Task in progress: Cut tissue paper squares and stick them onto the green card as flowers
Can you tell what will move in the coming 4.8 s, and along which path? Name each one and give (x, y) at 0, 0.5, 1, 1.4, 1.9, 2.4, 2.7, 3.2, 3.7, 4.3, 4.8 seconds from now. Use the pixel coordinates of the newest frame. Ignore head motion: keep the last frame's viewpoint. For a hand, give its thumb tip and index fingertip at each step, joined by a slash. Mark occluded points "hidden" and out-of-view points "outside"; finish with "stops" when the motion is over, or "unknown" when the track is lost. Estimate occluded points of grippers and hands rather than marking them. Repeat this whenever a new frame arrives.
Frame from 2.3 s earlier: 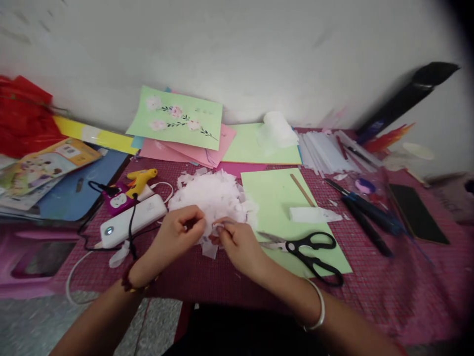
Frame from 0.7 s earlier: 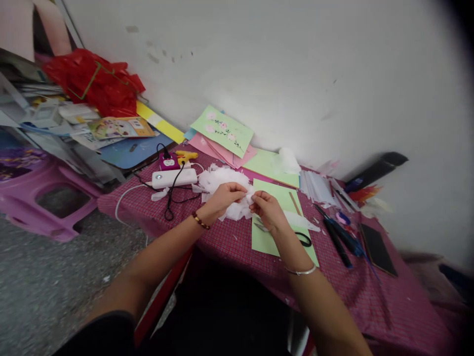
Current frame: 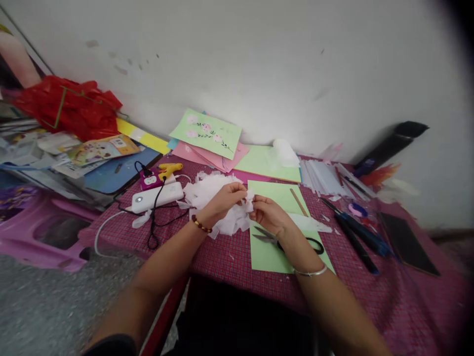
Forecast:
left hand: (247, 196)/(245, 197) (246, 196)/(241, 188) (247, 196)/(242, 197) (233, 190)/(234, 186) (225, 185)/(232, 181) (228, 184)/(236, 184) (243, 206)/(242, 210) (240, 199)/(232, 207) (242, 187)/(249, 193) (239, 204)/(248, 190) (241, 205)/(248, 190)
right hand: (250, 204)/(251, 204) (247, 203)/(249, 204) (254, 197)/(250, 198) (258, 203)/(253, 201) (251, 205)/(247, 209) (249, 207)/(246, 209) (251, 200)/(253, 203) (250, 199)/(250, 202) (241, 204)/(241, 206) (248, 201)/(246, 203) (244, 207)/(248, 207)

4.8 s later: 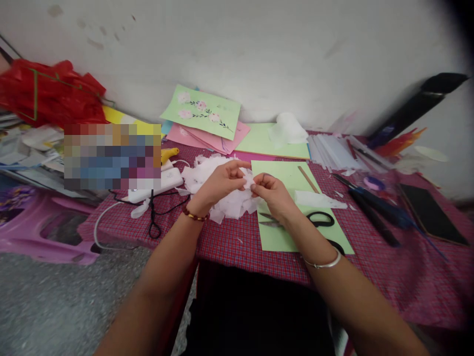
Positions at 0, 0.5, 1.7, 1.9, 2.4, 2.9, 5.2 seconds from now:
small white tissue square: (249, 180) (249, 183) (255, 183) (255, 184) (258, 184) (247, 187) hidden
left hand: (246, 184)/(252, 168) (246, 187)/(255, 173) (250, 182)/(252, 180) (254, 181)/(254, 178) (259, 183)/(255, 182) (224, 162)/(226, 164) (214, 157)/(210, 145)
right hand: (249, 186)/(253, 187) (250, 187)/(252, 190) (254, 182)/(258, 182) (254, 182)/(260, 183) (258, 179)/(263, 181) (258, 184)/(258, 180) (343, 195)/(333, 190)

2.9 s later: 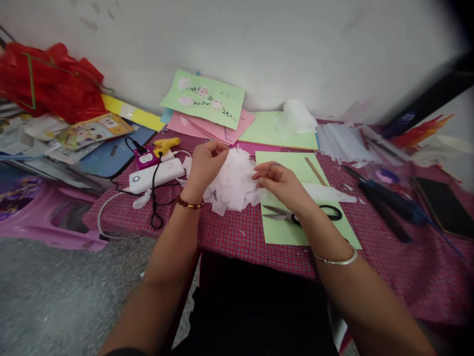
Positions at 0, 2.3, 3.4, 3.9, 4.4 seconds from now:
folded white tissue strip: (327, 194) (333, 185) (344, 162) (316, 168) (328, 188)
left hand: (226, 152)/(229, 154) (216, 146)/(212, 134) (316, 182)/(309, 183) (296, 170)/(294, 175) (309, 196)/(306, 203)
right hand: (262, 175)/(263, 171) (354, 188)/(342, 183) (349, 159)/(348, 156) (323, 178)/(317, 181) (318, 196)/(307, 182)

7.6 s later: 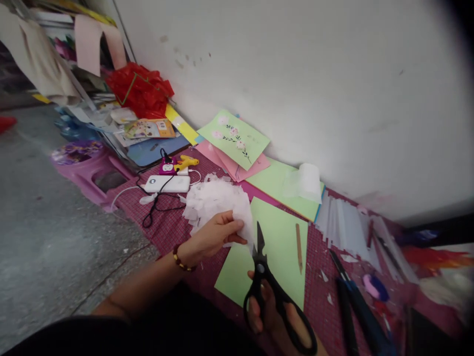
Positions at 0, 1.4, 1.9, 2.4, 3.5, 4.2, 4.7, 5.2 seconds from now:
black-handled scissors: (265, 279) (267, 268) (259, 275) (254, 263) (248, 258) (251, 260) (246, 259) (247, 267)
folded white tissue strip: (243, 222) (239, 236) (226, 228) (223, 237) (226, 228) (221, 219) (225, 223) (220, 229)
left hand: (247, 224)/(247, 226) (240, 246)/(245, 238) (229, 233)/(233, 229) (228, 242)/(233, 238) (223, 229)/(220, 228) (221, 219)/(222, 217) (232, 228)/(231, 215) (223, 229)/(224, 228)
right hand: (292, 301)/(253, 277) (285, 284)/(257, 266) (268, 300)/(246, 277) (262, 279)/(241, 270) (256, 274)/(239, 257) (260, 281)/(243, 259) (248, 272)/(235, 257) (269, 293)/(238, 272)

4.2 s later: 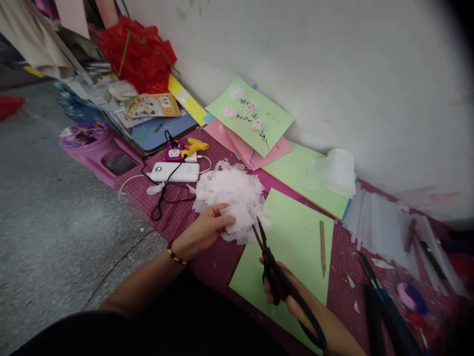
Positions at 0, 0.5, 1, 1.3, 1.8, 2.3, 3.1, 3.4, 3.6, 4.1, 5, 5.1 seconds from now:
black-handled scissors: (274, 271) (268, 270) (271, 281) (306, 289) (291, 273) (291, 274) (299, 288) stops
folded white tissue strip: (237, 219) (242, 223) (236, 231) hidden hidden hidden hidden hidden hidden hidden hidden hidden
small white tissue square: hidden hidden hidden hidden hidden hidden (260, 235) (266, 230) (268, 224) (268, 228) hidden hidden
left hand: (237, 220)/(237, 215) (250, 231)/(248, 213) (240, 233)/(241, 229) (228, 191)/(230, 183) (247, 230)/(247, 236) (260, 222)/(253, 217) (259, 241)/(253, 241) (235, 214)/(227, 208) (223, 191)/(219, 187) (240, 231)/(248, 223) (246, 201)/(246, 202) (244, 197)/(243, 199)
right hand: (286, 299)/(261, 264) (272, 288)/(253, 260) (301, 322)/(256, 279) (303, 310)/(300, 280) (296, 305)/(300, 280) (291, 301)/(297, 280) (259, 239)/(260, 242) (274, 237)/(275, 238) (270, 227)/(270, 229) (298, 266)/(293, 255) (293, 263)/(286, 255) (293, 263)/(286, 255)

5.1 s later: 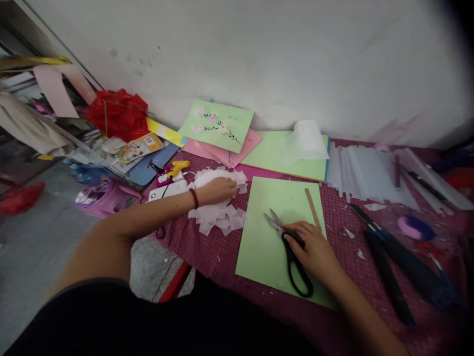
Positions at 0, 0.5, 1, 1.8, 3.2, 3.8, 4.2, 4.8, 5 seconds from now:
white tissue sheet: (298, 146) (298, 146) (299, 132) (281, 228) (288, 231) (293, 230) (286, 254) (287, 225) (282, 230)
left hand: (231, 193)/(232, 195) (281, 169)/(279, 160) (298, 132)/(295, 136) (272, 227)/(274, 230) (270, 218)/(270, 222) (272, 225)/(278, 224) (267, 224)/(275, 205) (271, 218)/(274, 213) (271, 219)/(270, 220)
right hand: (288, 234)/(281, 230) (290, 235)/(281, 232) (290, 235)/(282, 232) (305, 235)/(306, 214) (298, 239)/(300, 236) (301, 237)/(306, 229) (295, 258)/(293, 249) (305, 263)/(288, 220) (300, 253)/(291, 221)

